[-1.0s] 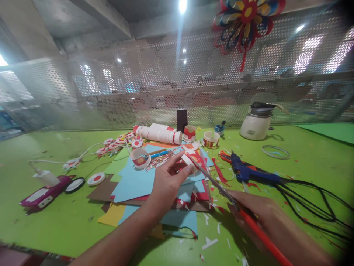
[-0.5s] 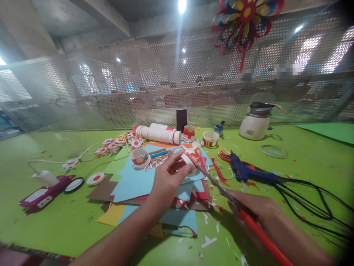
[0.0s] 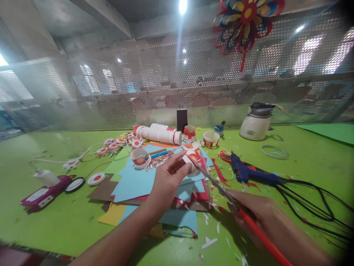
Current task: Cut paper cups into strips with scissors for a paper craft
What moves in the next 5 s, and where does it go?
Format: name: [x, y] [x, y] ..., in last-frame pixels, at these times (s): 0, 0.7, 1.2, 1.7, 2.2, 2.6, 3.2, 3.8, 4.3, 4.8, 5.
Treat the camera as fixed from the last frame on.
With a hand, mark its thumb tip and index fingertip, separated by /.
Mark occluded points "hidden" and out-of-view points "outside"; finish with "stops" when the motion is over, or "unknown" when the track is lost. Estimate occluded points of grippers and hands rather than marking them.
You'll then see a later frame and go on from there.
right hand: [225, 207]/[212, 199] [223, 206]/[214, 207] [224, 206]/[215, 210] [222, 204]/[211, 212] [220, 207]/[212, 209] unknown

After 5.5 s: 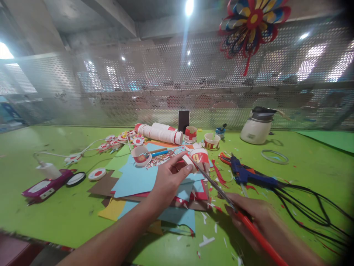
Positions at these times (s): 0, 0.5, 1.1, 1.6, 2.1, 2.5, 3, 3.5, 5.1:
right hand: [221, 204]/[214, 211] [222, 206]/[211, 206] [222, 208]/[212, 206] [220, 206]/[216, 216] [222, 206]/[212, 204] [222, 207]/[212, 209] [222, 207]/[211, 210] [222, 207]/[212, 210] [223, 207]/[211, 203]

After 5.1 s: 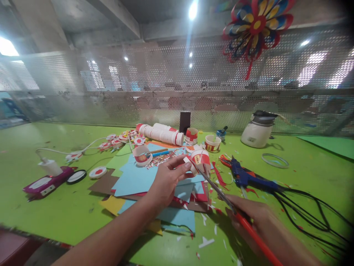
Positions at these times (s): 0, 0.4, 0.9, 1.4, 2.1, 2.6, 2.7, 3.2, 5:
right hand: [224, 208]/[211, 204] [223, 209]/[210, 209] [222, 208]/[211, 209] [220, 207]/[211, 213] [222, 209]/[213, 213] [222, 208]/[209, 208] [222, 209]/[210, 209] [221, 209]/[211, 203] [222, 209]/[213, 205]

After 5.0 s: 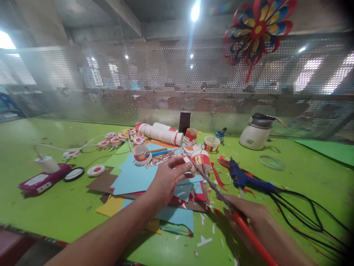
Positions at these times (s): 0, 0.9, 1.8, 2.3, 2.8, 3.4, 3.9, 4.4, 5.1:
right hand: [220, 209]/[212, 205] [220, 210]/[209, 206] [222, 209]/[212, 203] [224, 211]/[212, 197] [221, 210]/[211, 205] [223, 210]/[212, 207] [224, 211]/[214, 206] [223, 209]/[210, 201] [223, 210]/[210, 198]

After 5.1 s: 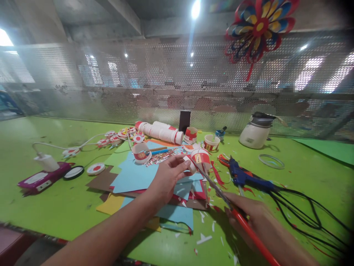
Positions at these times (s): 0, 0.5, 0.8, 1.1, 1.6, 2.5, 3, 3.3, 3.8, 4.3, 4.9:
left hand: [193, 161]/[189, 158] [194, 162]/[190, 159] [195, 162]/[191, 159] [194, 163]/[192, 163] [192, 161]/[190, 158] [195, 163]/[190, 159] [194, 162]/[189, 156] [197, 163]/[194, 160] [198, 164]/[194, 160] [197, 164]/[196, 162] [199, 167]/[197, 158]
right hand: [223, 208]/[210, 197] [222, 210]/[215, 214] [224, 209]/[212, 205] [226, 211]/[217, 212] [221, 209]/[212, 202] [225, 210]/[217, 212] [227, 207]/[215, 196] [223, 208]/[212, 198] [223, 210]/[210, 203] [225, 209]/[212, 202] [229, 208]/[216, 193]

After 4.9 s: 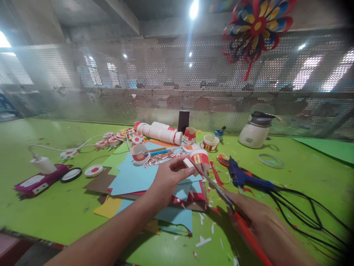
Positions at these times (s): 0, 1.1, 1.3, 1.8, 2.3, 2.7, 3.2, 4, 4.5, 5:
red-handled scissors: [233, 211] [235, 212] [236, 212] [238, 207] [233, 209] [233, 209] [241, 206] [239, 204] [238, 205] [242, 195]
red and white paper cup: [197, 161] [198, 161] [198, 161] [198, 161] [198, 161] [198, 161] [197, 162] [197, 160] [198, 160] [186, 166]
left hand: [197, 168]/[195, 159] [197, 170]/[196, 159] [197, 169]/[194, 158] [196, 168]/[191, 156] [196, 170]/[192, 156] [196, 169]/[192, 155] [196, 167]/[192, 156] [197, 168]/[191, 152] [194, 167]/[191, 152] [181, 158]/[193, 157]
right hand: [228, 209]/[215, 194] [225, 212]/[212, 199] [225, 211]/[212, 202] [232, 206]/[218, 193] [228, 213]/[216, 193] [227, 214]/[217, 193] [235, 206]/[220, 192] [235, 204]/[221, 191] [230, 203]/[220, 193] [231, 196]/[226, 186]

